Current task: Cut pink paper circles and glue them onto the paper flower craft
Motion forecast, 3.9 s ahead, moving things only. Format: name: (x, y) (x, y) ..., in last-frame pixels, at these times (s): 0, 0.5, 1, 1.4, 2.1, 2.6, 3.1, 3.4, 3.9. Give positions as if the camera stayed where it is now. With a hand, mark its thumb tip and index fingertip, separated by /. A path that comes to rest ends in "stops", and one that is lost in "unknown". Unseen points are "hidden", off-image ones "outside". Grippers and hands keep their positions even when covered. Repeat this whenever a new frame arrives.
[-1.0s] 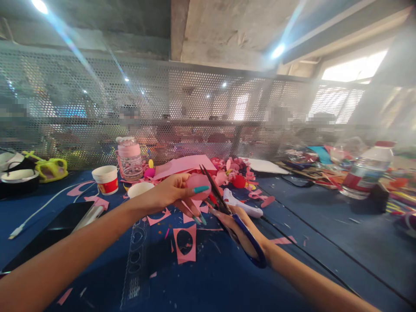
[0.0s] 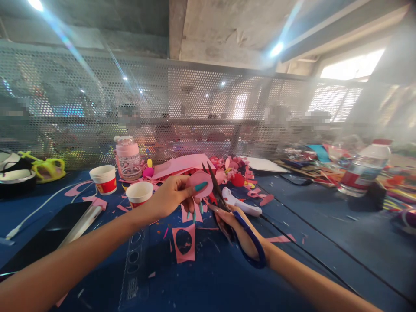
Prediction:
right hand: (215, 207)/(222, 223) (215, 207)/(207, 202) (217, 208)/(209, 204) (218, 208)/(207, 205) (218, 210)/(206, 205) (216, 209)/(208, 206) (217, 210)/(210, 210) stops

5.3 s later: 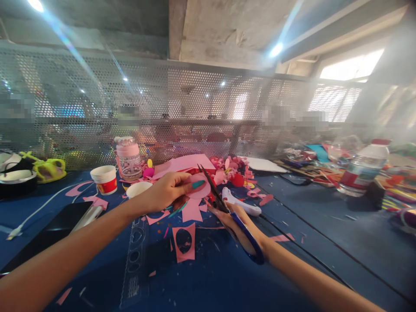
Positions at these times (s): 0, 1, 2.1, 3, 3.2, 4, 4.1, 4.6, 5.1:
left hand: (201, 185)/(189, 193) (201, 184)/(195, 194) (206, 185)/(199, 195) (208, 192)/(202, 202) (207, 190)/(199, 201) (209, 187)/(198, 197) stops

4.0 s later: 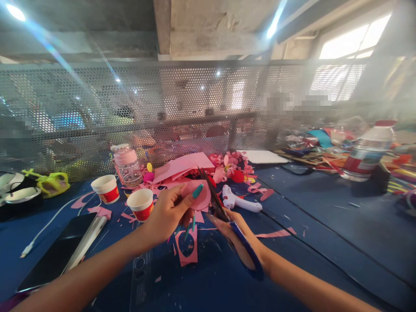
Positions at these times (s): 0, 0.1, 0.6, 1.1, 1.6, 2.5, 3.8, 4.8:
right hand: (209, 217)/(211, 226) (209, 216)/(210, 225) (210, 218)/(208, 222) (212, 217)/(210, 224) (210, 217)/(210, 225) (208, 217)/(215, 227) (209, 217)/(208, 224) (212, 216)/(203, 214)

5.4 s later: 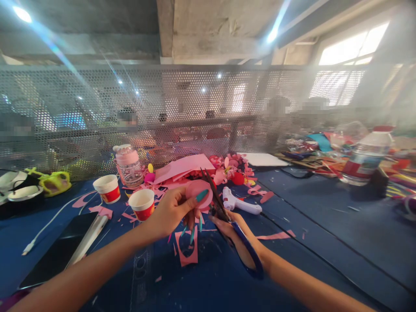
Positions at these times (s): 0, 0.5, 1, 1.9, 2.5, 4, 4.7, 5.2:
left hand: (206, 198)/(201, 208) (207, 198)/(195, 207) (204, 197)/(194, 206) (203, 201)/(193, 204) (201, 203)/(191, 206) (200, 191)/(201, 191) (204, 196)/(196, 197) (206, 198)/(197, 199)
right hand: (210, 219)/(213, 227) (210, 218)/(215, 228) (211, 218)/(211, 224) (211, 216)/(207, 220) (208, 220)/(215, 226) (209, 215)/(210, 225) (210, 216)/(214, 228) (211, 217)/(206, 223)

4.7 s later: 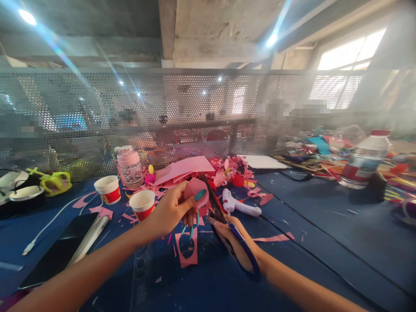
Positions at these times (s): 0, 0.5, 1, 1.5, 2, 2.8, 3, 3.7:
right hand: (210, 217)/(213, 229) (211, 219)/(206, 225) (210, 219)/(213, 229) (213, 219)/(211, 228) (210, 219)/(209, 227) (209, 218)/(212, 229) (208, 218)/(212, 229) (211, 215)/(209, 225)

